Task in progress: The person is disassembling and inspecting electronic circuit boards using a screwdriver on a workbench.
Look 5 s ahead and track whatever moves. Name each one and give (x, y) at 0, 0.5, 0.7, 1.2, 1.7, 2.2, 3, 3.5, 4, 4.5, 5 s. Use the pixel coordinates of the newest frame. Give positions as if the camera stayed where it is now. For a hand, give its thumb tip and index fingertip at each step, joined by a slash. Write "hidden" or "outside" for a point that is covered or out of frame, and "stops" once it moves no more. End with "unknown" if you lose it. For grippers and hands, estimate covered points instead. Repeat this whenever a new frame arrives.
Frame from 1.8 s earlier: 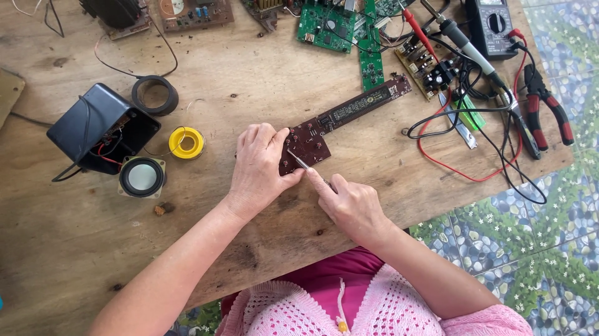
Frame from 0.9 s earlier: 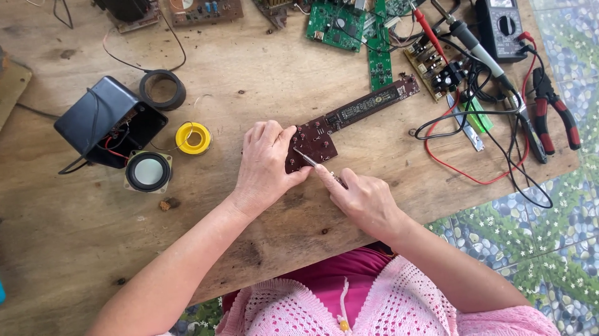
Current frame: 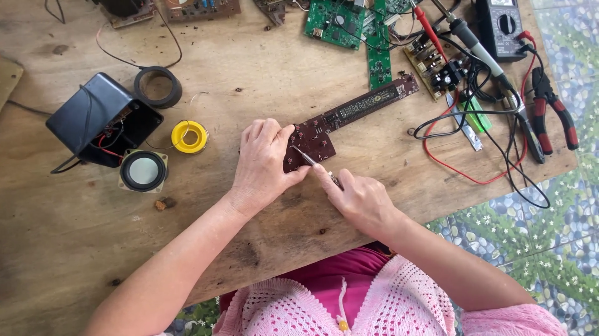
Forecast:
small metal screwdriver: (318, 167) (316, 167) (319, 170) (316, 162) (324, 162) (330, 171) (328, 147) (326, 152) (324, 148) (325, 146) (320, 145)
left hand: (301, 174)/(291, 133) (301, 174)/(292, 133) (302, 174)/(291, 132) (303, 173)/(292, 132) (304, 174)/(288, 115) (305, 174)/(289, 116) (304, 174)/(291, 132) stops
right hand: (333, 186)/(316, 169) (333, 182)/(314, 166) (336, 186)/(316, 169) (335, 182)/(315, 165) (343, 178)/(316, 160) (351, 182)/(328, 172) (341, 168)/(322, 147) (341, 173)/(323, 153) (338, 171)/(324, 151) stops

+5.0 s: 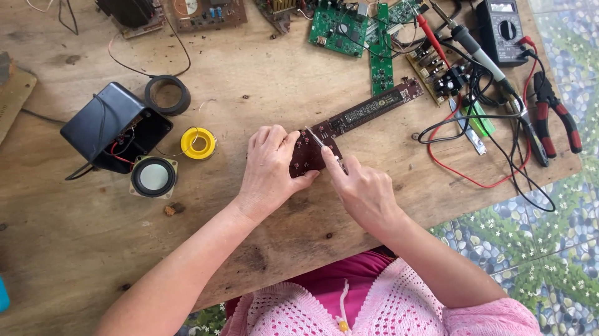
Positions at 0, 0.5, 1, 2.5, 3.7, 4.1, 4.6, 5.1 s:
small metal screwdriver: (326, 149) (331, 154) (342, 162) (340, 182) (343, 182) (353, 195) (351, 192) (370, 158)
left hand: (310, 177)/(297, 137) (310, 176)/(297, 137) (310, 177)/(297, 133) (278, 150)/(276, 145) stops
right hand: (344, 173)/(328, 153) (348, 173)/(331, 154) (355, 183)/(335, 162) (358, 198)/(335, 185) (356, 206)/(335, 193) (372, 208)/(351, 193) (366, 201)/(347, 186) (379, 179)/(363, 163)

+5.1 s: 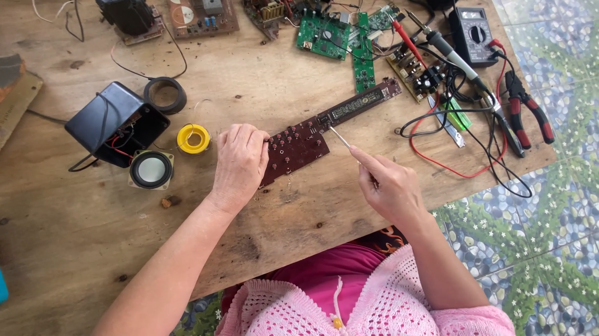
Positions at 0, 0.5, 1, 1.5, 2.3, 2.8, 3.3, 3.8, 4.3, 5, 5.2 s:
small metal screwdriver: (353, 149) (316, 174) (271, 187) (282, 206) (306, 190) (368, 162) (352, 152) (348, 153) (345, 152) stops
left hand: (267, 145)/(267, 142) (250, 134)/(260, 129) (254, 148)/(259, 135) (253, 146)/(259, 135) (247, 137)/(260, 128) (330, 176)/(310, 126) (333, 161)/(312, 120) (330, 156)/(313, 120) stops
right hand: (362, 168)/(346, 153) (333, 191)/(313, 177) (288, 206)/(265, 189) (300, 221)/(276, 209) (320, 208)/(302, 193) (374, 173)/(362, 155) (363, 167)/(351, 154) (360, 169)/(345, 152) (356, 168)/(343, 153) (352, 172)/(341, 154) (351, 172)/(340, 154)

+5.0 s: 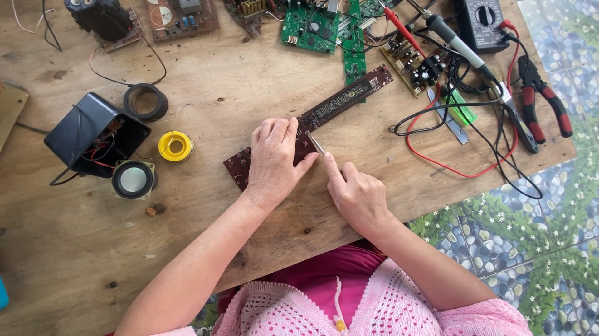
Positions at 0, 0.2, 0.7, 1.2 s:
right hand: (338, 176)/(326, 157) (337, 176)/(325, 157) (344, 164)/(330, 150) (339, 170)/(326, 157)

